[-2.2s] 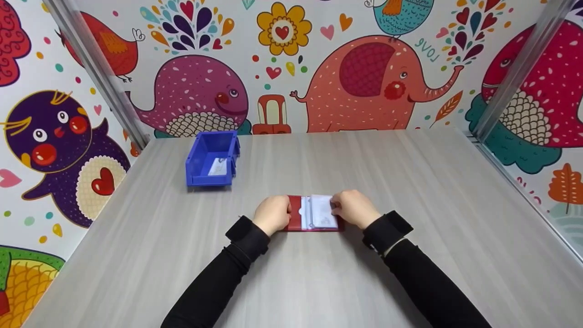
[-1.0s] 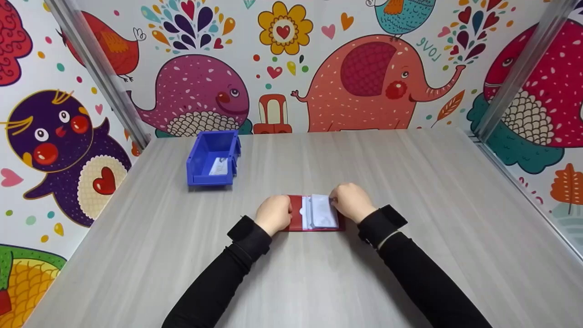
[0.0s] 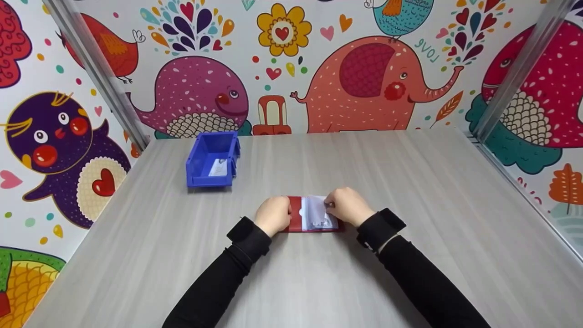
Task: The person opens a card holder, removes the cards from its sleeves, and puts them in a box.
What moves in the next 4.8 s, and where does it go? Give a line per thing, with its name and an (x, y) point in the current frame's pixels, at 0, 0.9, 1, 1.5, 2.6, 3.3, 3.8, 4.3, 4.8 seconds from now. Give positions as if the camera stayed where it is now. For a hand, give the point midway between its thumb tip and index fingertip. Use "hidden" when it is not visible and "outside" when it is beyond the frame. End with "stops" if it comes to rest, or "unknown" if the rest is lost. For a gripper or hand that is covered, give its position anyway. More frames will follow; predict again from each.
right hand: (328, 212) (315, 211) (314, 210) (307, 215) (307, 220) (307, 220) (307, 220) (311, 209) (329, 199)

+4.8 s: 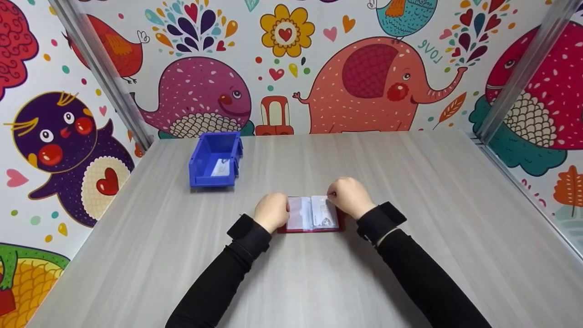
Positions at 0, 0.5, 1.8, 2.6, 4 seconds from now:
left hand: (284, 217) (285, 217) (285, 217) (304, 215) (312, 220)

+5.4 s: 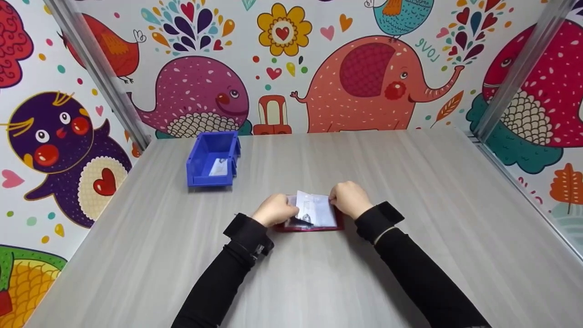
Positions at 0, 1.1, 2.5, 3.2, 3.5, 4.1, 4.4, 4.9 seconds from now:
white card with portrait: (306, 209) (233, 158) (220, 158) (217, 165) stops
left hand: (291, 216) (220, 170) (207, 168) (202, 170) (208, 170) (238, 175) (254, 179) (278, 195)

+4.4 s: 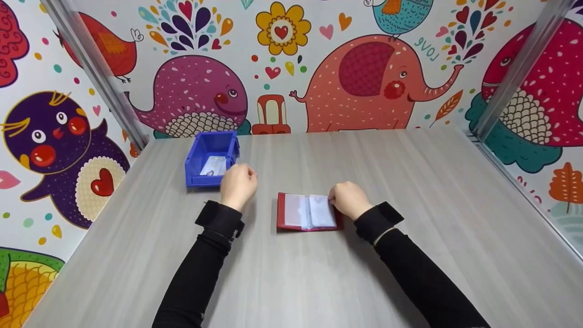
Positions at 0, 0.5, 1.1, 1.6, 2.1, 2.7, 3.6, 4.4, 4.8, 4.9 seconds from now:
left hand: (253, 179) (277, 195) (287, 209) (287, 216) stops

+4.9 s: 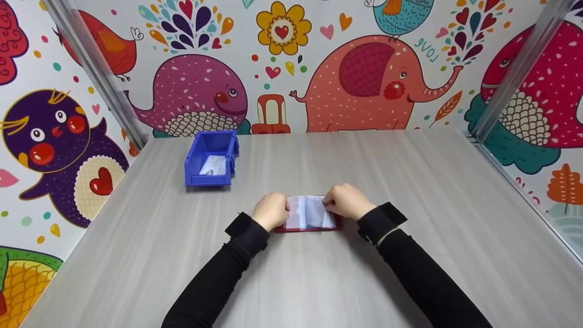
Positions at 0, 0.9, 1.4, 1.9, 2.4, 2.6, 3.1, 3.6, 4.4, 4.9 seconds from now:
right hand: (326, 211) (315, 210) (307, 212) (306, 213) (305, 215) (306, 215) (306, 216) (306, 216) (307, 216) (315, 207)

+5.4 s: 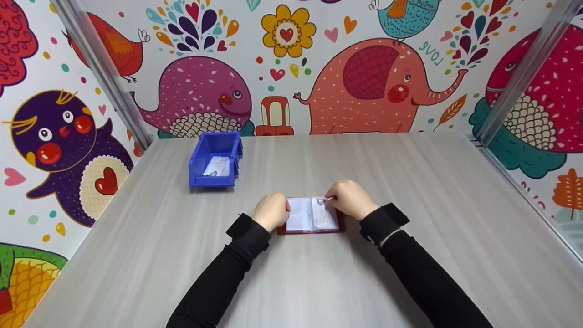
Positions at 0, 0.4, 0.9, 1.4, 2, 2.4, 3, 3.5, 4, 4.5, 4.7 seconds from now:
left hand: (286, 216) (286, 216) (286, 216) (286, 217) (286, 217) (289, 213) (303, 214) (306, 218) (307, 219) (313, 218) (313, 218)

